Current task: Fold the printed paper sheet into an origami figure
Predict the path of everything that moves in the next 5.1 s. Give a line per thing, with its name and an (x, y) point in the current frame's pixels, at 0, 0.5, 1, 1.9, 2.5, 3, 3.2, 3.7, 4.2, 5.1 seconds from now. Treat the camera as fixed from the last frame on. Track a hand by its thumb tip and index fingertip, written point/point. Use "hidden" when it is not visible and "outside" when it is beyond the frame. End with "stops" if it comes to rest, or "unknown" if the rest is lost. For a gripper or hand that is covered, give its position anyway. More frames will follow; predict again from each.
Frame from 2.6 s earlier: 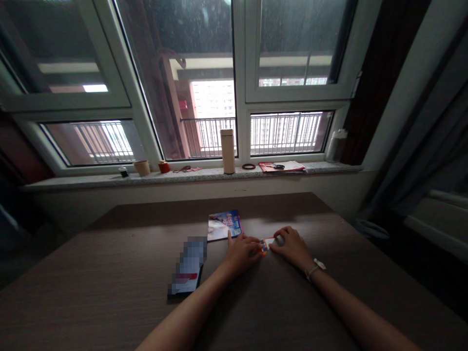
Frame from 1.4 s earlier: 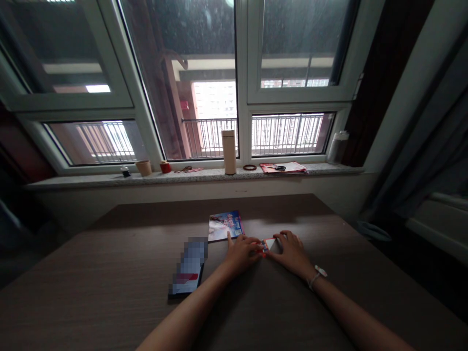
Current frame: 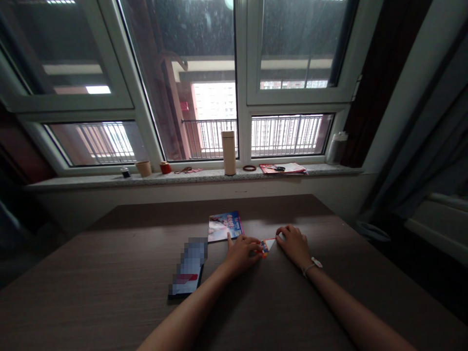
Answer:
left hand: (262, 256)/(264, 251) (262, 256)/(264, 252) (262, 256)/(264, 251) (261, 255)/(264, 251) (261, 255)/(264, 251) (262, 256)/(264, 251) (262, 256)/(264, 252) (262, 256)/(264, 251) (261, 256)/(264, 250) (258, 252)/(262, 240)
right hand: (278, 236)/(277, 235) (278, 235)/(278, 235) (277, 237)/(278, 236) (267, 255)/(273, 236) (267, 254)/(273, 236) (272, 246)/(274, 236) (274, 243)/(275, 237) (278, 236)/(277, 235) (278, 234)/(274, 233) (272, 242)/(272, 244)

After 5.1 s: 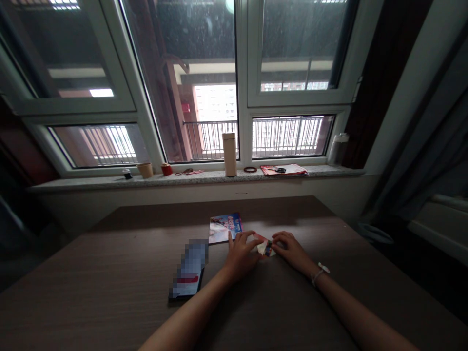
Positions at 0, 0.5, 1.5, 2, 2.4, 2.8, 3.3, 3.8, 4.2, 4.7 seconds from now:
left hand: (259, 254)/(263, 242) (263, 256)/(265, 244) (265, 252)/(263, 244) (263, 251)/(263, 244) (261, 250)/(262, 243) (257, 249)/(261, 242) (255, 251)/(259, 242) (259, 252)/(264, 249) (263, 256)/(266, 251) (264, 257)/(267, 251)
right hand: (273, 245)/(273, 246) (271, 246)/(270, 245) (265, 245)/(263, 241) (268, 244)/(265, 239) (273, 244)/(269, 237) (275, 247)/(268, 233) (276, 252)/(263, 243) (278, 255)/(262, 250) (276, 256)/(264, 249) (275, 254)/(267, 250)

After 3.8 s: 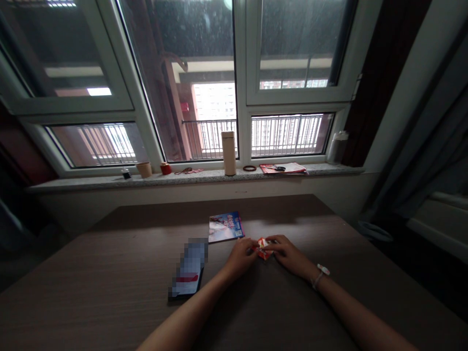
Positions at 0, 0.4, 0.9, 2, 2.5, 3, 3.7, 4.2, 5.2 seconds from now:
right hand: (277, 254)/(262, 249) (275, 254)/(263, 248) (274, 253)/(266, 248) (265, 257)/(265, 254) (266, 258)/(265, 251) (264, 259)/(261, 242) (263, 258)/(260, 241) (266, 259)/(265, 244) (270, 251)/(270, 244)

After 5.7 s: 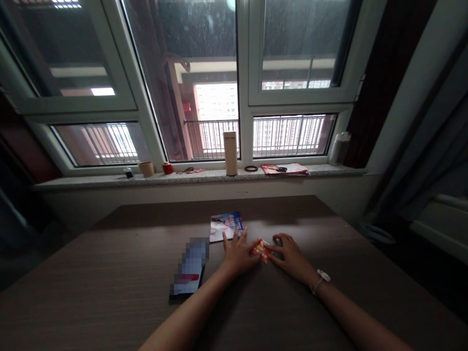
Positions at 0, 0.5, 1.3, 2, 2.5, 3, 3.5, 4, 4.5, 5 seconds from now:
left hand: (262, 256)/(261, 239) (263, 255)/(262, 241) (262, 254)/(262, 242) (260, 260)/(261, 249) (254, 251)/(253, 253) (259, 253)/(261, 243) (259, 255)/(258, 248) (257, 256)/(255, 257) (257, 253)/(259, 242) (260, 255)/(262, 241)

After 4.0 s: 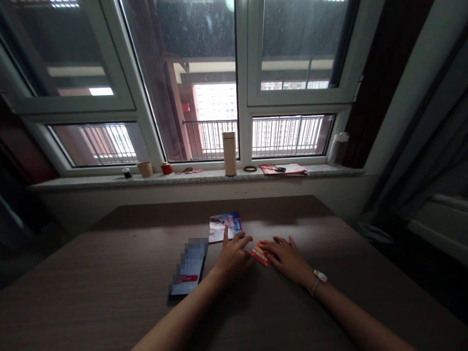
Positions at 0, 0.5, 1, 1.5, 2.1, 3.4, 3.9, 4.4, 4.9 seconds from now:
left hand: (256, 256)/(253, 257) (256, 254)/(258, 243) (259, 255)/(260, 242) (256, 255)/(258, 244) (256, 255)/(258, 245) (255, 256)/(253, 252) (255, 257)/(254, 246) (258, 256)/(258, 245) (256, 255)/(256, 252)

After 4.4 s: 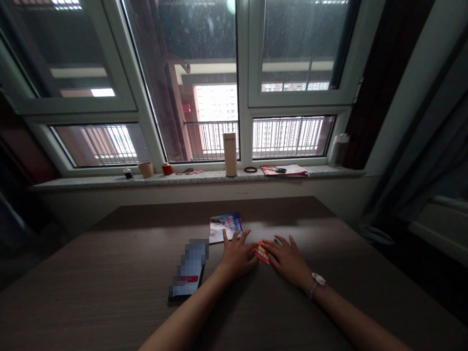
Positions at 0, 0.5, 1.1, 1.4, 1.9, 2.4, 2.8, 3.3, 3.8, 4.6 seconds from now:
left hand: (258, 256)/(259, 245) (257, 255)/(257, 252) (256, 256)/(255, 257) (255, 250)/(253, 252) (259, 254)/(258, 244) (261, 255)/(261, 243) (262, 255)/(261, 243) (262, 255)/(261, 242) (262, 255)/(261, 243) (263, 257)/(262, 247)
right hand: (268, 255)/(260, 244) (268, 254)/(260, 244) (269, 255)/(261, 244) (269, 254)/(261, 243) (268, 254)/(263, 241) (267, 256)/(263, 241) (269, 255)/(266, 244) (273, 254)/(274, 251) (275, 255)/(279, 255) (270, 255)/(264, 245)

